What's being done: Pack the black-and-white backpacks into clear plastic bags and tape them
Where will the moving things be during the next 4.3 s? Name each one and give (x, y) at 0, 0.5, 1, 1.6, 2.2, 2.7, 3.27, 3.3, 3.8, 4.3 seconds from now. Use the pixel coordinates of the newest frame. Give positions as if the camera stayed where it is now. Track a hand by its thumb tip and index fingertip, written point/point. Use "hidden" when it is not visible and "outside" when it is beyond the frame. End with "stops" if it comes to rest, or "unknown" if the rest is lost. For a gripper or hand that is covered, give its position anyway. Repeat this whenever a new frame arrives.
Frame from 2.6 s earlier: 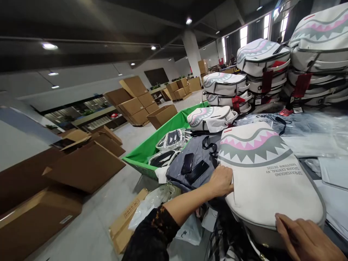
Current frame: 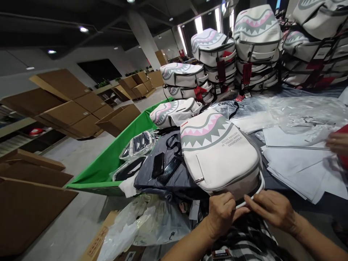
white shark-mouth backpack: (219, 154) (217, 153) (207, 152) (206, 152) stops
white tissue paper sheet: hidden hidden (296, 167) (278, 218) (233, 223) (225, 208) (224, 208) (224, 208) (228, 209) (233, 194)
left hand: (248, 207)/(234, 209) (236, 204)/(233, 200) (217, 201)/(219, 200) (270, 194)/(270, 199) (201, 204)/(208, 205) (212, 210)/(216, 203) (196, 190)/(199, 192) (195, 189)/(198, 191) (222, 200)/(220, 196) (215, 202)/(218, 198)
right hand: (258, 195)/(245, 192) (275, 181)/(276, 176) (284, 157)/(291, 161) (272, 218)/(268, 204) (249, 205)/(260, 212) (268, 154)/(264, 147) unknown

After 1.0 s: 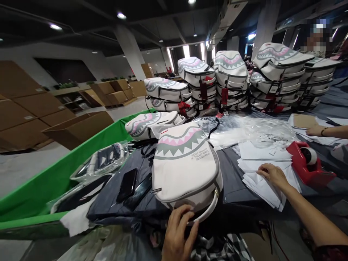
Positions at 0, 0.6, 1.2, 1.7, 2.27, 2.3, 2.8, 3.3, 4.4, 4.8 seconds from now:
white shark-mouth backpack: (185, 167) (184, 166) (184, 166) (184, 166) (184, 166) (184, 166) (184, 165) (182, 164) (186, 167) (178, 159)
white tissue paper sheet: (264, 178) (250, 230) (210, 245) (201, 228) (201, 229) (200, 229) (205, 229) (210, 210) (202, 214) (192, 200)
left hand: (194, 220)/(196, 219) (243, 205)/(243, 211) (175, 228)/(183, 229) (186, 233)/(192, 223) (170, 212)/(175, 213) (170, 210)/(173, 212) (199, 219)/(197, 214) (191, 223)/(194, 217) (195, 225)/(191, 221) (180, 218)/(175, 199)
right hand: (254, 168)/(260, 172) (245, 231)/(241, 216) (224, 221)/(236, 227) (240, 166)/(237, 160) unknown

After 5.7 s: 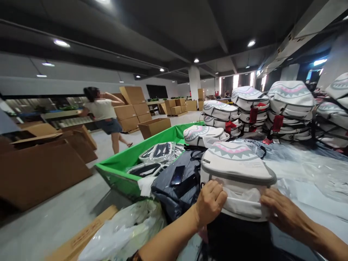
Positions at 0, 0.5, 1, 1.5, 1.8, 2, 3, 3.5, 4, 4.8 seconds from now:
white shark-mouth backpack: (235, 170) (239, 182) (240, 185) (239, 184) (239, 183) (238, 183) (240, 187) (238, 187) (239, 188) (243, 187)
white tissue paper sheet: (242, 201) (248, 234) (249, 251) (252, 247) (252, 246) (251, 247) (261, 258) (263, 255) (267, 255) (261, 258)
left hand: (224, 195)/(227, 203) (232, 235)/(229, 238) (237, 245)/(231, 237) (236, 252)/(237, 254) (238, 252)/(242, 233) (239, 255)/(236, 244) outside outside outside outside/(255, 247)
right hand: (268, 205)/(261, 206) (267, 235)/(258, 234) (272, 234)/(259, 236) (273, 239)/(266, 246) (265, 235)/(265, 243) (261, 238)/(269, 247) (271, 243)/(272, 245) (272, 233)/(272, 240) (279, 234)/(278, 247) (270, 251)/(272, 260)

